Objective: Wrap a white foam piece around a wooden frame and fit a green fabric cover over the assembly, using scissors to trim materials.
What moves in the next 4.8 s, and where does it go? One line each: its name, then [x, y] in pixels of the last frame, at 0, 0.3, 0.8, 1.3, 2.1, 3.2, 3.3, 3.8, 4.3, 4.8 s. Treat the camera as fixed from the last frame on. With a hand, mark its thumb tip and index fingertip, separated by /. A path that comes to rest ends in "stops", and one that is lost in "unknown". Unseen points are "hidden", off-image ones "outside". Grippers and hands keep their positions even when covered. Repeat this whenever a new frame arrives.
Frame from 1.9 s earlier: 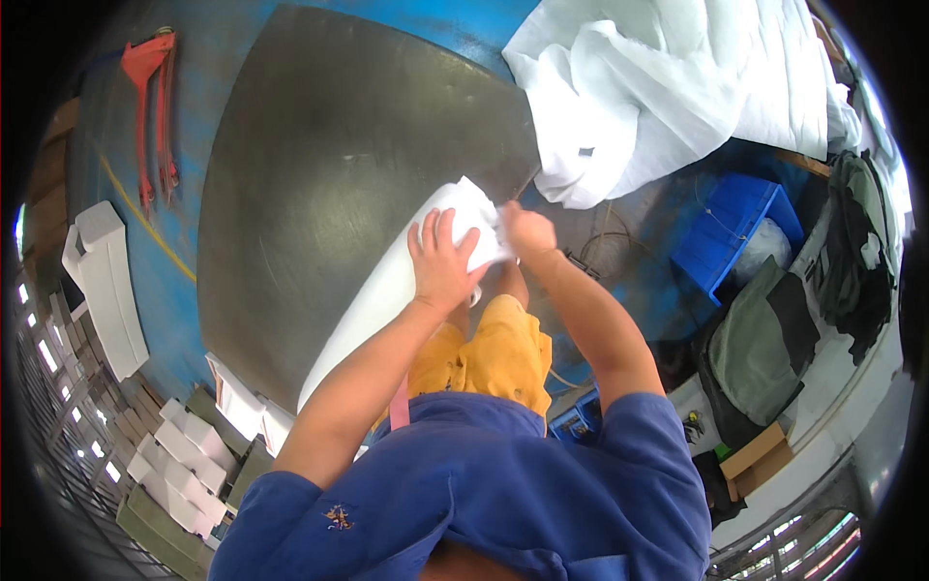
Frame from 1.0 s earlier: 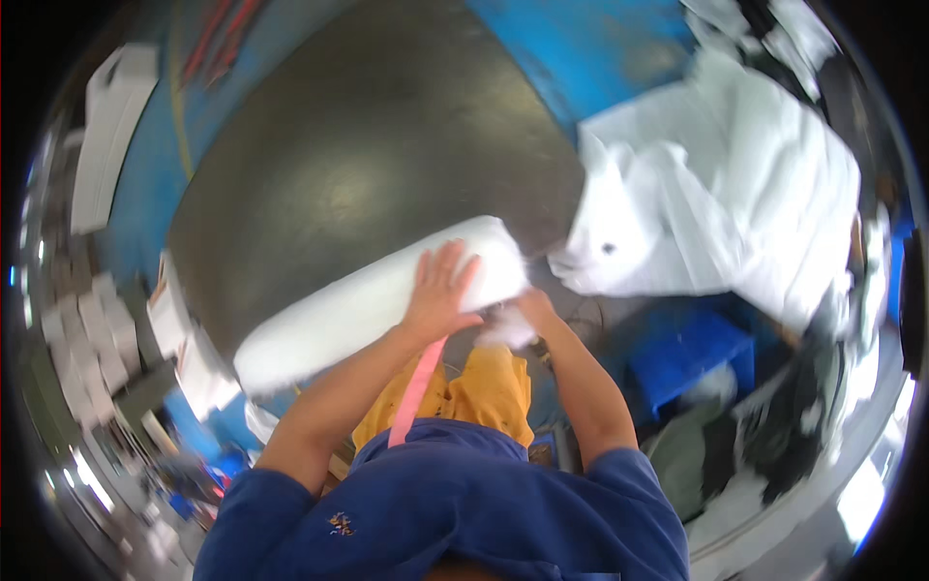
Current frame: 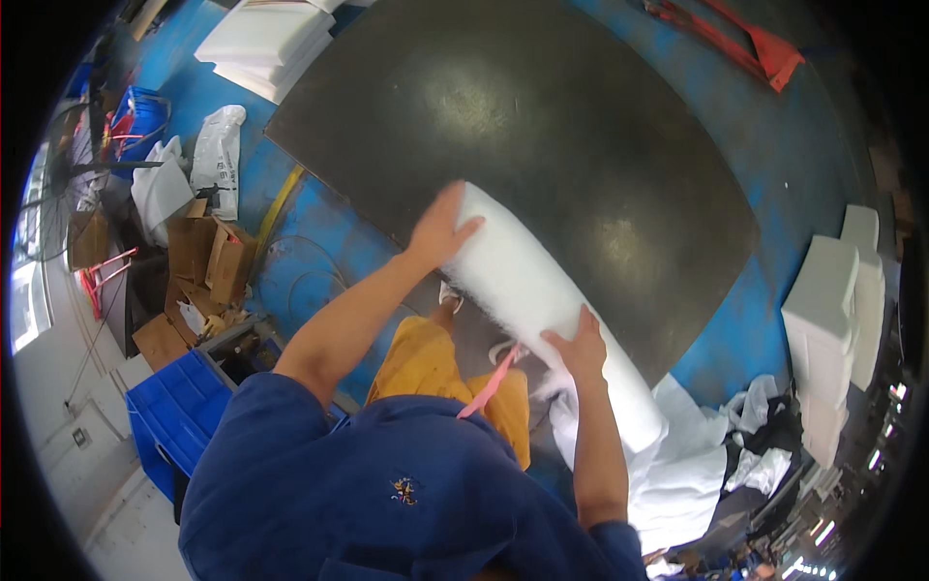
white foam-wrapped wooden frame: [544, 302] [499, 317] [505, 327] [507, 332] [513, 339] [509, 329] [507, 330] [511, 328] [503, 330] [501, 325]
white batting scrap: [553, 386] [511, 377] [520, 408] hidden hidden hidden hidden hidden hidden hidden
left hand: [474, 230]/[448, 192] [426, 287]/[410, 251] [457, 290]/[448, 259] [466, 263]/[463, 255] [467, 264]/[473, 255] [453, 263]/[454, 258] [453, 267]/[451, 263] [441, 271]/[445, 258] [404, 273]/[401, 265] [387, 267]/[386, 265]
right hand: [556, 333]/[593, 309] [512, 373]/[541, 351] [507, 356]/[515, 356] [476, 288]/[481, 282] [471, 273]/[474, 269] [457, 278]/[462, 277] [455, 277]/[461, 279] [458, 274]/[463, 274] [443, 282]/[448, 287] [419, 293]/[443, 280]

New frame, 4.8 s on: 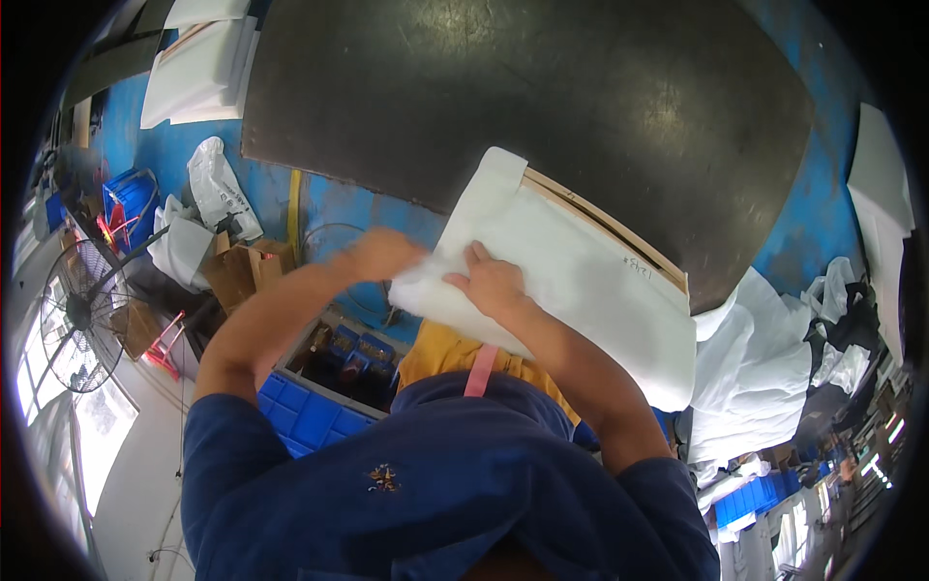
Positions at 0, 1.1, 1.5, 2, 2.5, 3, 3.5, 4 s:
white foam-wrapped wooden frame: [552, 283] [563, 286] [540, 288] [546, 278] [604, 232] [595, 236] [625, 262] [633, 254]
white batting scrap: hidden [499, 239] [507, 260] [577, 304] [589, 263] [627, 312] [592, 364] [608, 437]
left hand: [407, 259]/[407, 255] [488, 228]/[485, 225] [375, 201]/[370, 201] [463, 307]/[460, 304] [477, 196]/[474, 195] [426, 156]/[434, 156] [558, 290]/[568, 277] [648, 365]/[676, 363]
right hand: [450, 278]/[474, 249] [504, 247]/[504, 238] [511, 235]/[517, 241] [573, 285]/[563, 282] [572, 272]/[607, 247] [634, 271]/[637, 264] [618, 339]/[608, 327] [626, 437]/[626, 427]

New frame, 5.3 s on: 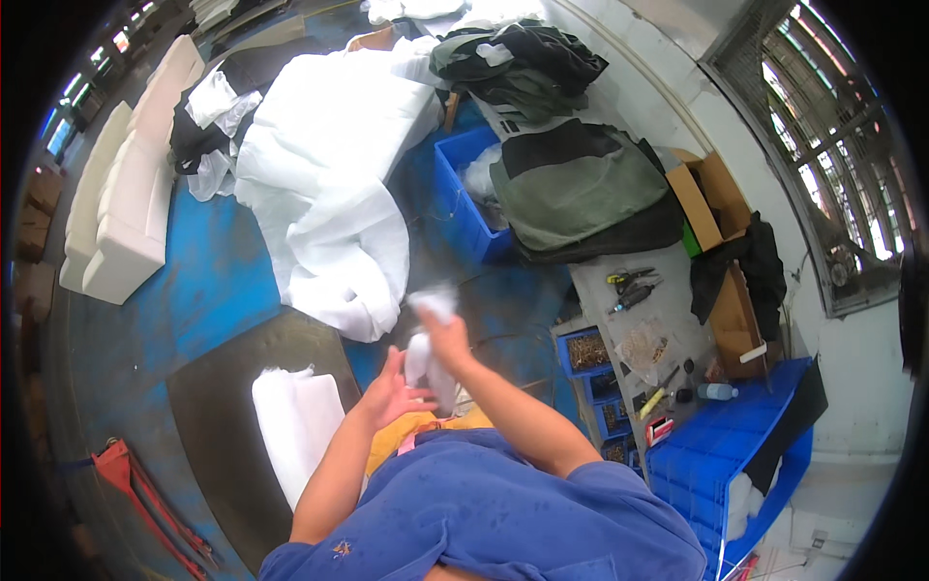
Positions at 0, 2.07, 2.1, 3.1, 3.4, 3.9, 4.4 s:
green and black fabric cover: [581, 186] [584, 182] [583, 182] [418, 221] [395, 259] [527, 179] [493, 216]
left hand: [394, 357]/[414, 359] [428, 321]/[425, 324] [425, 315]/[423, 318] [435, 349]/[428, 349] [358, 379]/[370, 384] [476, 255]/[470, 243] [498, 301]/[483, 297]
right hand: [426, 317]/[423, 319] [603, 229]/[600, 237] [601, 227]/[597, 236] [443, 158]/[448, 162] [486, 148]/[491, 156] [584, 97]/[554, 99] [495, 123]/[476, 132]

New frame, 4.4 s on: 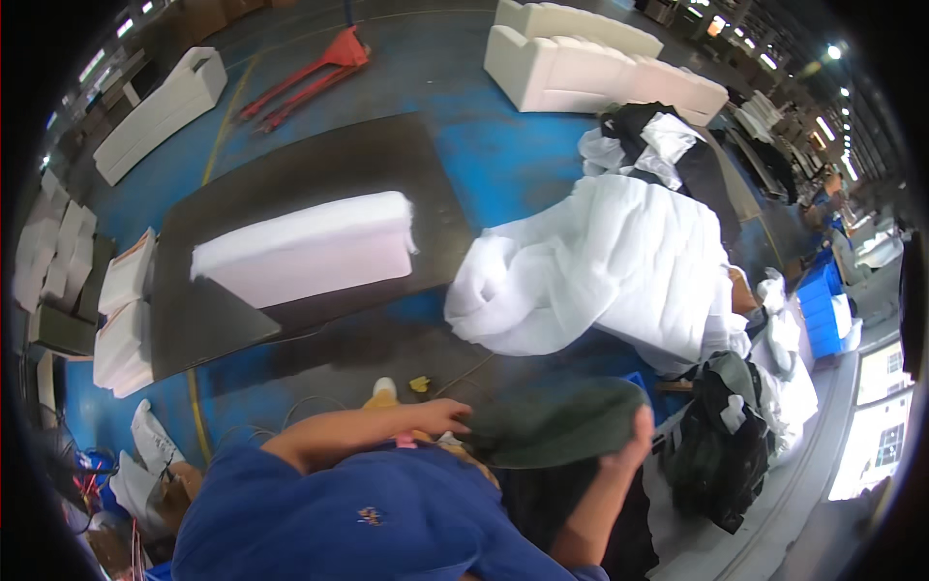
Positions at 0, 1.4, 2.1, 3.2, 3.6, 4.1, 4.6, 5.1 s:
green and black fabric cover: [552, 424] [391, 307] [433, 206] [333, 247] [365, 286] [316, 306] [325, 329] [328, 305]
left hand: [465, 429]/[471, 416] [348, 386]/[377, 360] [428, 226]/[440, 241] [266, 266]/[288, 263] [284, 314]/[316, 314] [239, 282]/[241, 285] [353, 328]/[388, 322] [358, 267]/[365, 269]
right hand: [645, 413]/[634, 395] [416, 331]/[421, 314] [410, 230]/[415, 224] [467, 191]/[453, 195] [393, 262]/[404, 269] [368, 301]/[378, 310] [340, 319]/[346, 324] [343, 310]/[356, 314]

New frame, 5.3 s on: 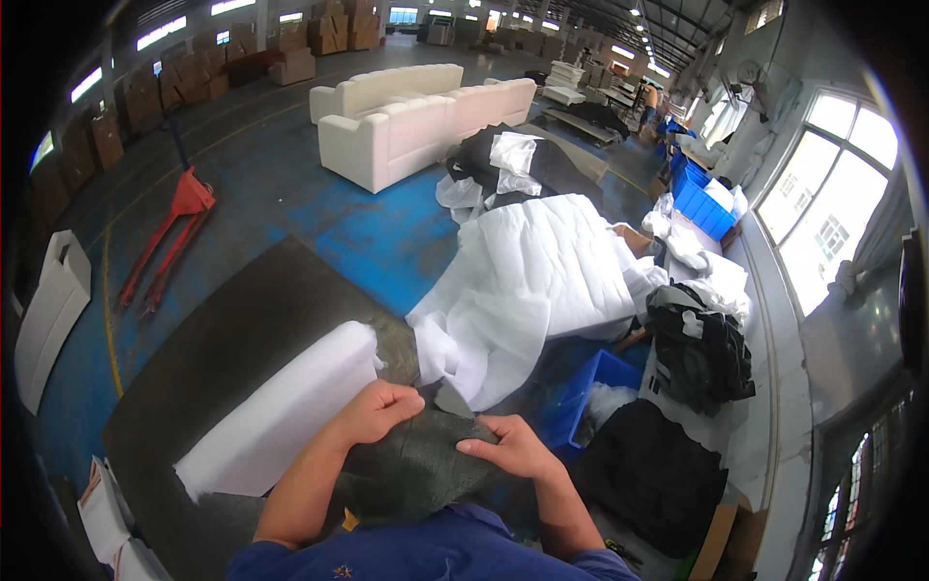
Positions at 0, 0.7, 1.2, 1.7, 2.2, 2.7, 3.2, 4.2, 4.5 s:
green and black fabric cover: [414, 462] [433, 468] [434, 471] [418, 467] [428, 466] [419, 474] [411, 482] [312, 494] [299, 540]
left hand: [419, 409]/[407, 424] [371, 446]/[376, 473] outside [226, 575]/[328, 578] [357, 339]/[370, 397] [421, 440]/[427, 442] [383, 462]/[376, 469] [281, 478]/[285, 476] outside
right hand: [466, 444]/[467, 436] [458, 424]/[446, 434] [468, 433]/[456, 442] [462, 435]/[451, 446] [463, 439]/[454, 450] [436, 449]/[426, 448] [423, 468]/[415, 474] [328, 453]/[333, 456] [280, 541]/[296, 532]

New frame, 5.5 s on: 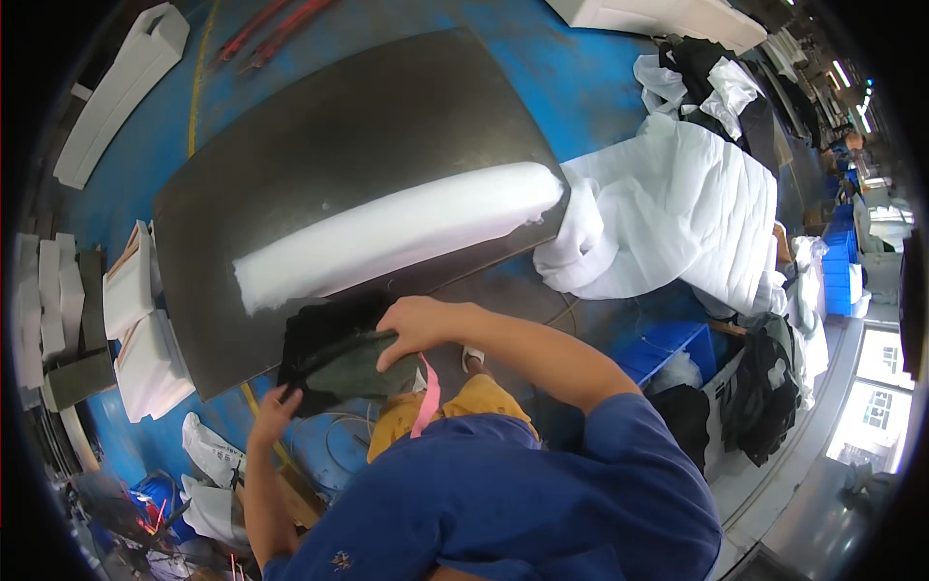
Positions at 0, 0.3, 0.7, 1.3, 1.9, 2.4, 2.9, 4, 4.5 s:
green and black fabric cover: [345, 360] [315, 405] [299, 246] [506, 197] [482, 232] [438, 276] [439, 275] [435, 98] [351, 104]
left hand: [301, 399]/[299, 401] [258, 456]/[261, 459] [227, 106]/[241, 92] [505, 157]/[495, 167] [504, 188]/[484, 193] [347, 331]/[333, 357] [391, 394]/[394, 406] [288, 229]/[338, 202] [253, 219]/[274, 202]
right hand: [378, 354]/[389, 338] [310, 409]/[317, 399] [392, 170]/[375, 204] [560, 196]/[548, 192] [534, 218]/[513, 233] [502, 251]/[504, 263] [524, 277]/[530, 271] outside [395, 33]/[386, 29]

